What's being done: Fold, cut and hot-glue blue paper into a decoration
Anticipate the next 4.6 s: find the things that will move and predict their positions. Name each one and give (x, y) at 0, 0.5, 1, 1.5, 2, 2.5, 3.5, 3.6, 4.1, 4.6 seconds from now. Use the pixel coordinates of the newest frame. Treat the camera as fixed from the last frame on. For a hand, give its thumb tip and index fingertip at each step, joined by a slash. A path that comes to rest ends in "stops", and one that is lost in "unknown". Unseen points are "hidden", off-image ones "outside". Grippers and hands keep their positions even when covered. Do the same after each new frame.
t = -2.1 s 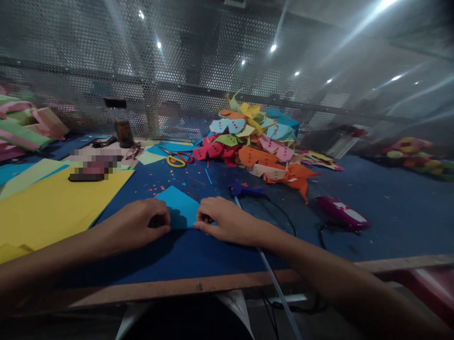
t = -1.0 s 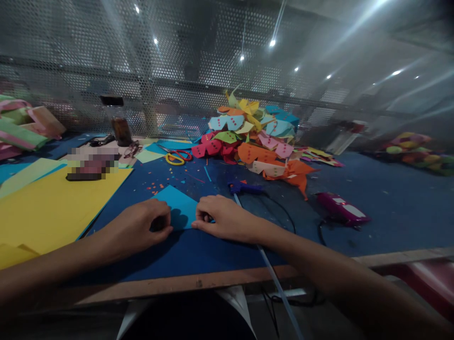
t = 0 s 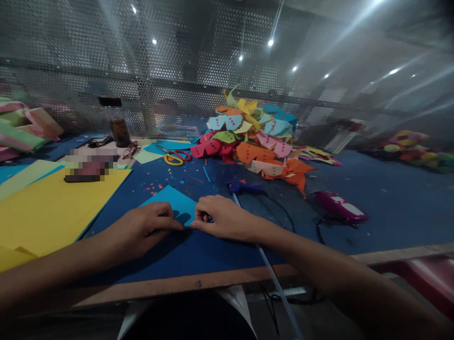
right hand: (191, 226)/(200, 224) (194, 226)/(204, 224) (199, 224)/(209, 224) (204, 221)/(213, 223) (206, 221)/(214, 223) (208, 222)/(216, 223) (220, 221)/(224, 220) (221, 221)/(223, 220) (204, 217)/(203, 218) (189, 226)/(192, 223)

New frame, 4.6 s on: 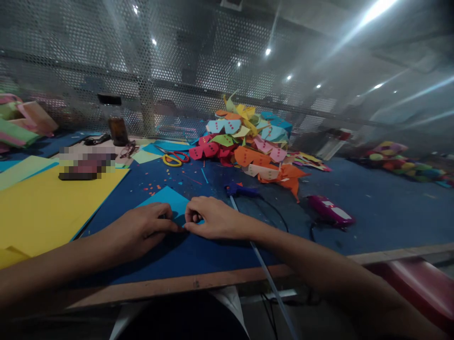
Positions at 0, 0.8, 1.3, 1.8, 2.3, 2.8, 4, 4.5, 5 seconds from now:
left hand: (165, 227)/(180, 233) (162, 228)/(179, 235) (162, 227)/(181, 234) (161, 227)/(181, 234) (168, 228)/(170, 233) (172, 225)/(171, 231) (172, 226)/(164, 231) (169, 227)/(159, 231) (165, 226)/(158, 230)
right hand: (188, 227)/(190, 224) (209, 223)/(200, 227) (216, 223)/(209, 225) (227, 217)/(218, 221) (193, 231)/(196, 226) (190, 228)/(195, 225) stops

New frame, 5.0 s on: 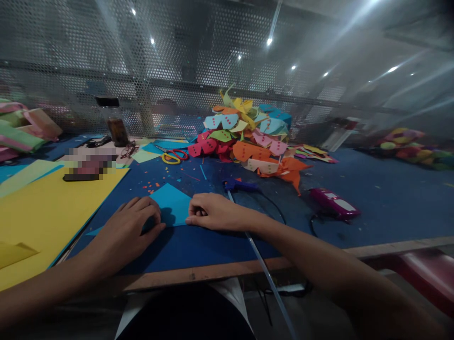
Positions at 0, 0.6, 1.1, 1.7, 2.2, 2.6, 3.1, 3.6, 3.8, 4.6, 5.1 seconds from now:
left hand: (163, 222)/(157, 226) (161, 223)/(151, 225) (156, 224)/(149, 226) (152, 225)/(140, 227) (145, 225)/(133, 229) (139, 225)/(127, 229) (133, 225)/(119, 231) (128, 225)/(115, 231) (126, 224)/(114, 231) (116, 223)/(107, 225) (106, 221)/(109, 222)

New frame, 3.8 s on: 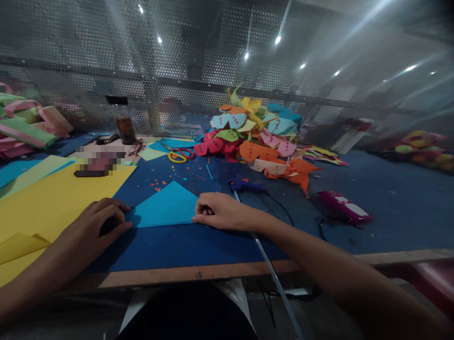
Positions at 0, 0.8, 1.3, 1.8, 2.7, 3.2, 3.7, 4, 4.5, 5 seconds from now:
left hand: (134, 220)/(121, 227) (124, 219)/(116, 221) (114, 217)/(117, 218) (113, 214)/(123, 218) (172, 217)/(167, 220) (170, 217)/(168, 219) (169, 217)/(168, 219) (172, 217)/(168, 220) (174, 219)/(167, 220) (163, 218)/(163, 221)
right hand: (194, 221)/(200, 218) (194, 221)/(200, 218) (194, 220)/(200, 218) (193, 221)/(200, 218) (191, 220)/(195, 217) (178, 223)/(181, 221) (192, 221)/(191, 219) (204, 220)/(199, 218) (216, 217)/(208, 217) (216, 217)/(208, 217)

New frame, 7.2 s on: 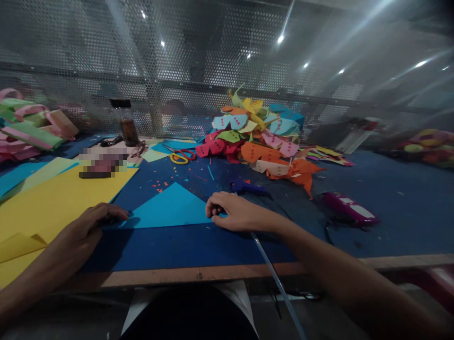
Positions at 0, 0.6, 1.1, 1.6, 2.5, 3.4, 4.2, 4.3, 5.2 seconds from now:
left hand: (106, 224)/(125, 217) (161, 226)/(164, 223) (166, 225)/(167, 225) (167, 224)/(169, 226) (168, 220)/(162, 225) (156, 219)/(145, 225) (146, 218)/(135, 223) (147, 219)/(135, 221) (140, 217)/(138, 220)
right hand: (218, 218)/(210, 218) (206, 223)/(209, 219) (204, 219)/(208, 219) (202, 216)/(205, 213) (198, 221)/(203, 220) (199, 218)/(207, 219) (201, 219)/(210, 218) stops

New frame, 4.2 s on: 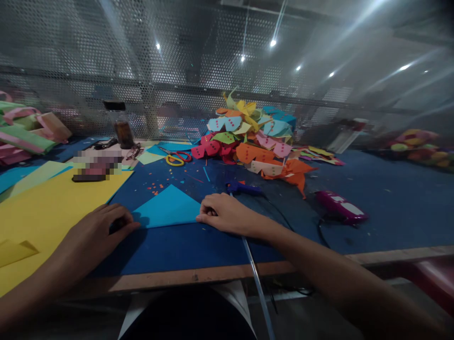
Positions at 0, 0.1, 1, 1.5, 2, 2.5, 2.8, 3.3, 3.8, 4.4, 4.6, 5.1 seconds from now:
left hand: (141, 221)/(130, 226) (142, 221)/(130, 225) (135, 220)/(133, 223) (134, 221)/(133, 224) (134, 221)/(136, 223) (134, 223)/(136, 224) (133, 223)/(138, 225) (127, 222)/(138, 225) (121, 228)/(138, 226) (164, 221)/(160, 225) stops
right hand: (196, 220)/(205, 219) (197, 220)/(206, 219) (199, 219)/(207, 218) (200, 219)/(208, 218) (203, 217)/(210, 217) (208, 215)/(211, 215) (214, 214)/(213, 216) (219, 215)/(214, 216) (220, 213)/(214, 216) (189, 223)/(192, 221) (185, 222)/(191, 221) (184, 219)/(193, 219)

